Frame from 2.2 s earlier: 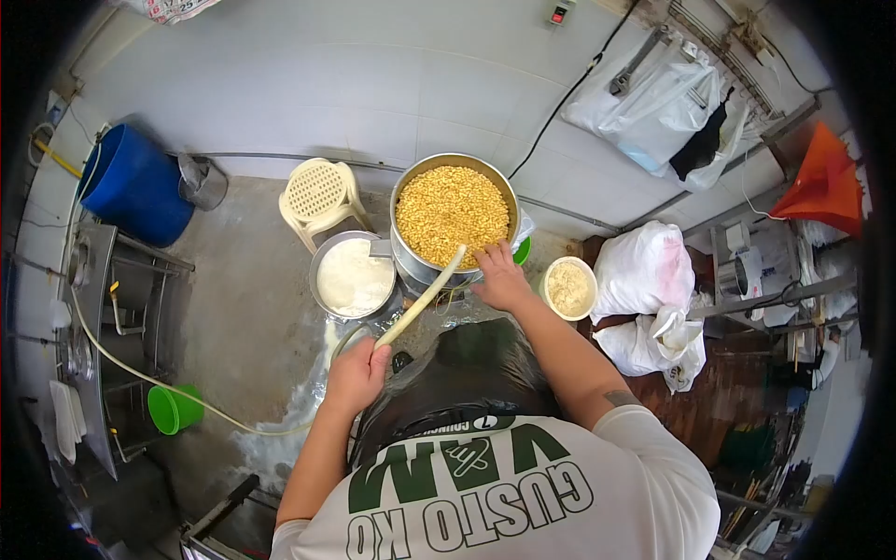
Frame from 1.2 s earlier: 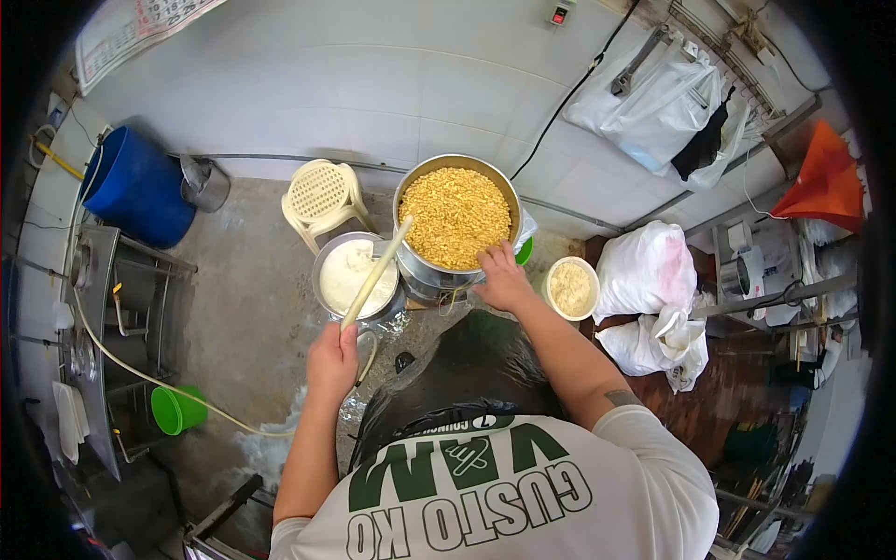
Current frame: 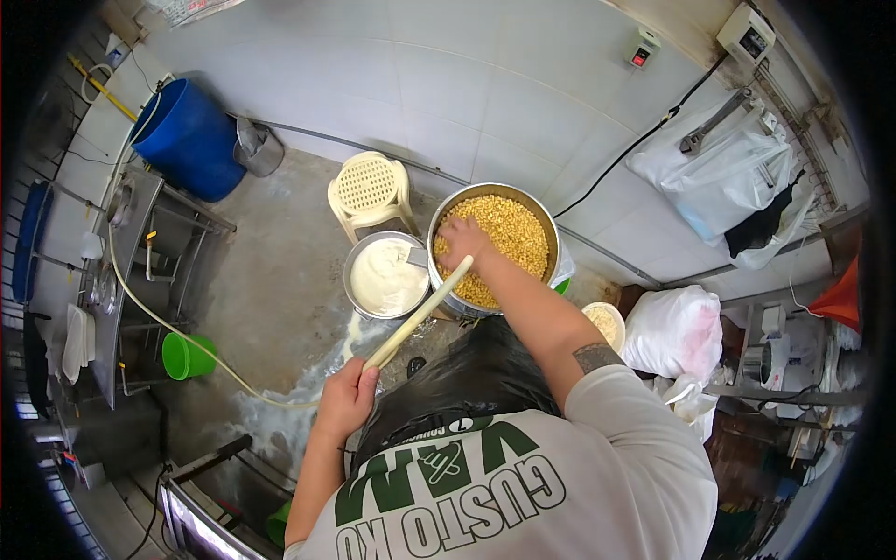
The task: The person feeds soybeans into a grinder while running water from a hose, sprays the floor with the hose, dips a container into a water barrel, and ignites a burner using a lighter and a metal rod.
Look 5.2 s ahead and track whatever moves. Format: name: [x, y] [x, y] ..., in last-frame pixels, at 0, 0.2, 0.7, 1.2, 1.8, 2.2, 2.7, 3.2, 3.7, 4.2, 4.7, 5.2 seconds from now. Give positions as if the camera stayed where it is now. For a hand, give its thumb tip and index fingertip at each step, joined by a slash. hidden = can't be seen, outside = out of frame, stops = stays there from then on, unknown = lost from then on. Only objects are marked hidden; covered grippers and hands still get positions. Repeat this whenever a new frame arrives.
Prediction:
pale yellow water hose: [410, 322] [416, 323] [425, 327] [413, 346] [407, 334] [475, 351] [540, 350] [564, 357] [562, 354] [551, 355] [548, 358] [543, 360]
left hand: [375, 370]/[365, 381] [382, 370]/[371, 383] [390, 373]/[381, 381] [377, 384]/[367, 393] [373, 367]/[362, 374] [432, 379]/[414, 382] [506, 382]/[486, 386] [541, 393]/[522, 399] [532, 389]/[513, 393] [520, 390]/[498, 392] stops
right hand: [447, 255]/[446, 232] [478, 272]/[472, 258] [473, 258]/[473, 234] [482, 277]/[479, 251] [507, 276]/[510, 265] [490, 339]/[506, 300] [508, 347]/[511, 304] [511, 347]/[512, 305] stops

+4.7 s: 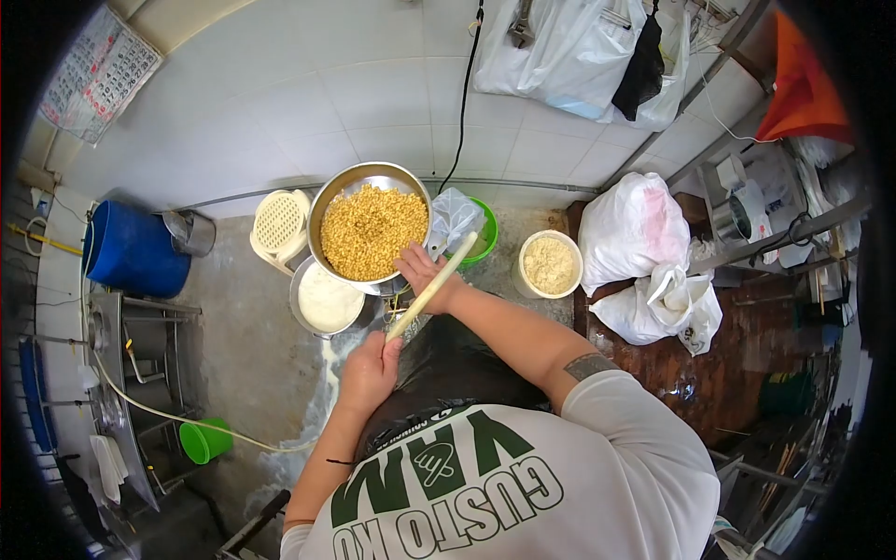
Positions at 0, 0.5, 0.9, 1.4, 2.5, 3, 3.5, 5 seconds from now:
pale yellow water hose: [421, 300] [418, 304] [416, 306] [400, 312] [311, 324] [305, 330] [303, 311] [324, 301]
left hand: [398, 342]/[385, 351] [396, 343]/[382, 353] [393, 345]/[381, 356] [382, 349]/[373, 359] [300, 359]/[299, 369] [286, 368]/[286, 376] [286, 359]/[288, 373] [296, 334]/[293, 345]
right hand: [409, 300]/[401, 261] [411, 301]/[400, 261] [411, 300]/[399, 261] [411, 302]/[397, 259] [400, 303]/[399, 259] [374, 270]/[385, 242] [359, 219]/[362, 204] [380, 260]/[392, 238]

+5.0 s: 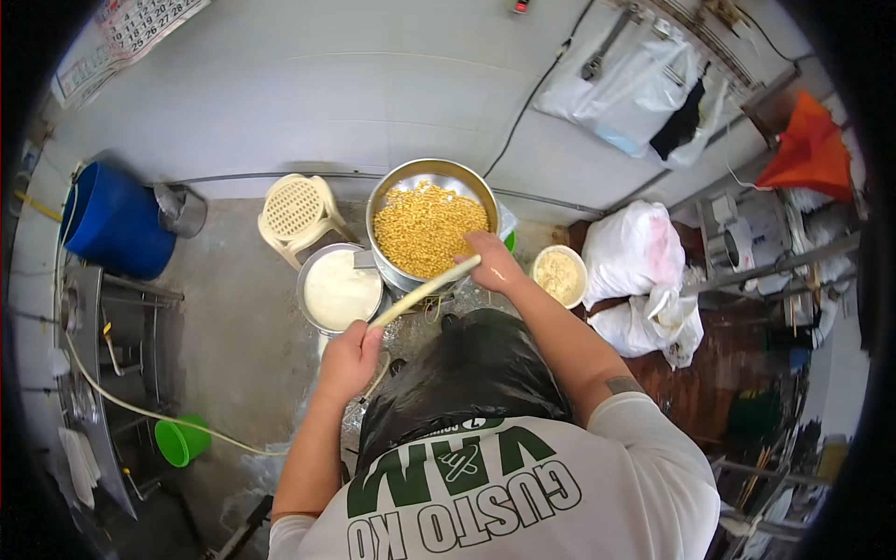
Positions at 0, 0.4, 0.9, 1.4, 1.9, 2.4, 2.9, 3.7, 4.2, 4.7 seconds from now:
pale yellow water hose: [414, 297] [427, 257] [361, 267] [440, 315] [506, 283] [516, 285] stops
left hand: [380, 332]/[369, 344] [404, 296]/[393, 309] [353, 317]/[347, 336] [424, 375]/[416, 397] [490, 318]/[470, 333] [501, 320]/[482, 332] stops
right hand: [459, 259]/[467, 239] [445, 287]/[451, 257] [454, 290]/[456, 264] [446, 292]/[446, 254] [474, 287]/[467, 262] [472, 292]/[463, 266] [473, 291]/[464, 264] [470, 299]/[461, 261] [469, 298]/[464, 263] [473, 291]/[464, 264]

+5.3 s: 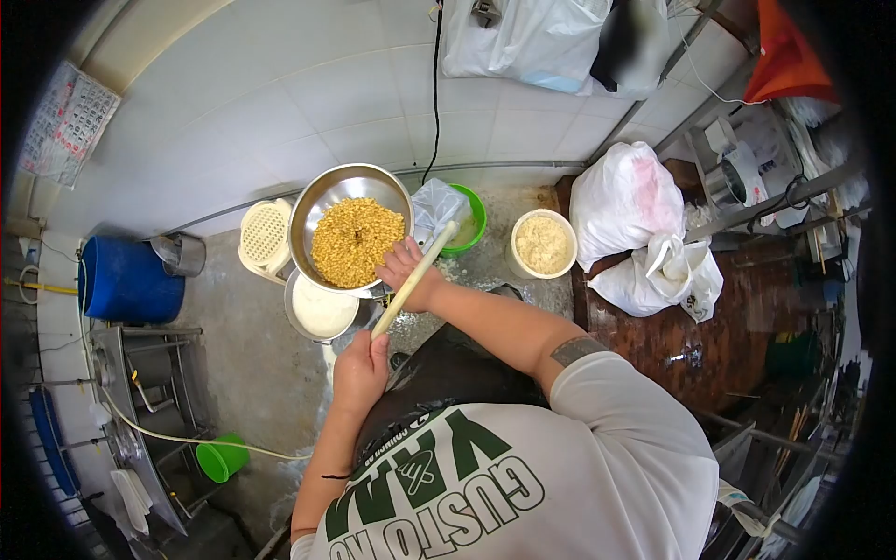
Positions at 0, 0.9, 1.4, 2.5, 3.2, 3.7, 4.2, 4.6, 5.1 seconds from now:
pale yellow water hose: [406, 288] [307, 355] [288, 369] [299, 369] [334, 310] [284, 328] [359, 326] [385, 301] [387, 305]
left hand: [384, 337]/[374, 348] [295, 399]/[294, 412] [281, 423]/[285, 438] [294, 425]/[298, 436] [318, 362]/[317, 376] [277, 379]/[282, 395] [336, 383]/[334, 398] [365, 351]/[354, 364] [367, 354]/[357, 366]
right hand: [392, 291]/[381, 268] [373, 296]/[384, 273] [359, 267]/[363, 263] [355, 259]/[353, 232] [395, 297]/[380, 266] stops

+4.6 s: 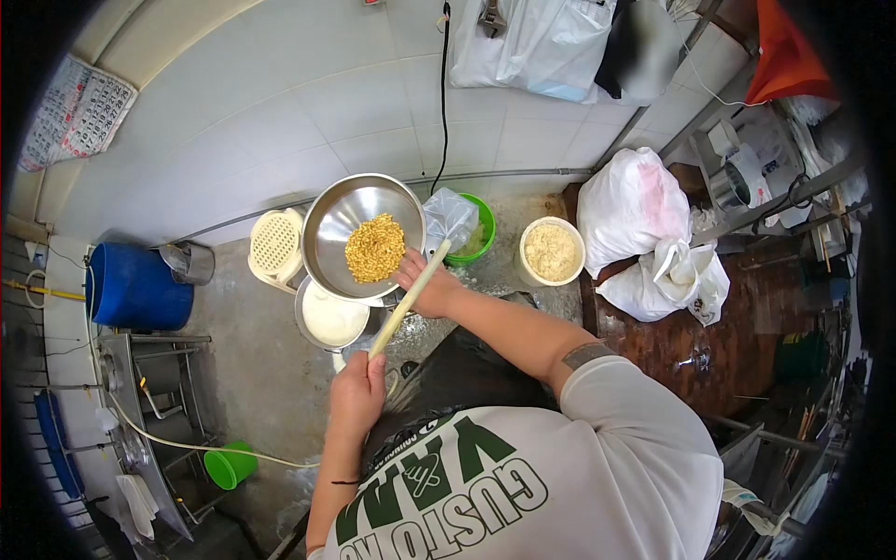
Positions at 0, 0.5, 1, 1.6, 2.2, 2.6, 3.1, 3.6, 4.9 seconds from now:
pale yellow water hose: [400, 308] [402, 311] [400, 317] [350, 336] [294, 324] [338, 341] [328, 336] [323, 344] [327, 327]
left hand: [381, 357]/[370, 370] [383, 359]/[372, 371] [383, 364]/[372, 377] [339, 383]/[336, 399] [295, 370]/[297, 384] [331, 382]/[326, 397] [323, 384]/[321, 399] stops

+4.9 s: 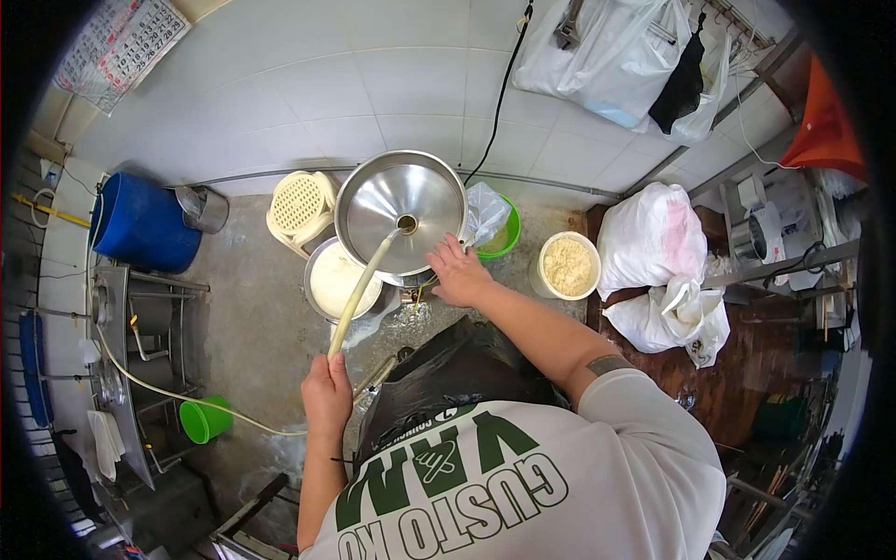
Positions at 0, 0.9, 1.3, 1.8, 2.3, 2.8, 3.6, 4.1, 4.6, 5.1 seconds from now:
pale yellow water hose: [356, 295] [353, 295] [388, 301] [441, 291] [452, 286] [382, 300] [341, 403] [283, 535] [265, 517] [213, 504]
left hand: [338, 355]/[333, 373] [335, 355]/[332, 372] [364, 355]/[357, 369] [415, 336]/[397, 347] [427, 331]/[409, 342] [377, 358]/[370, 376] [328, 447]/[331, 452] [289, 549]/[302, 556] [287, 539]/[301, 544] [231, 528]/[244, 533]

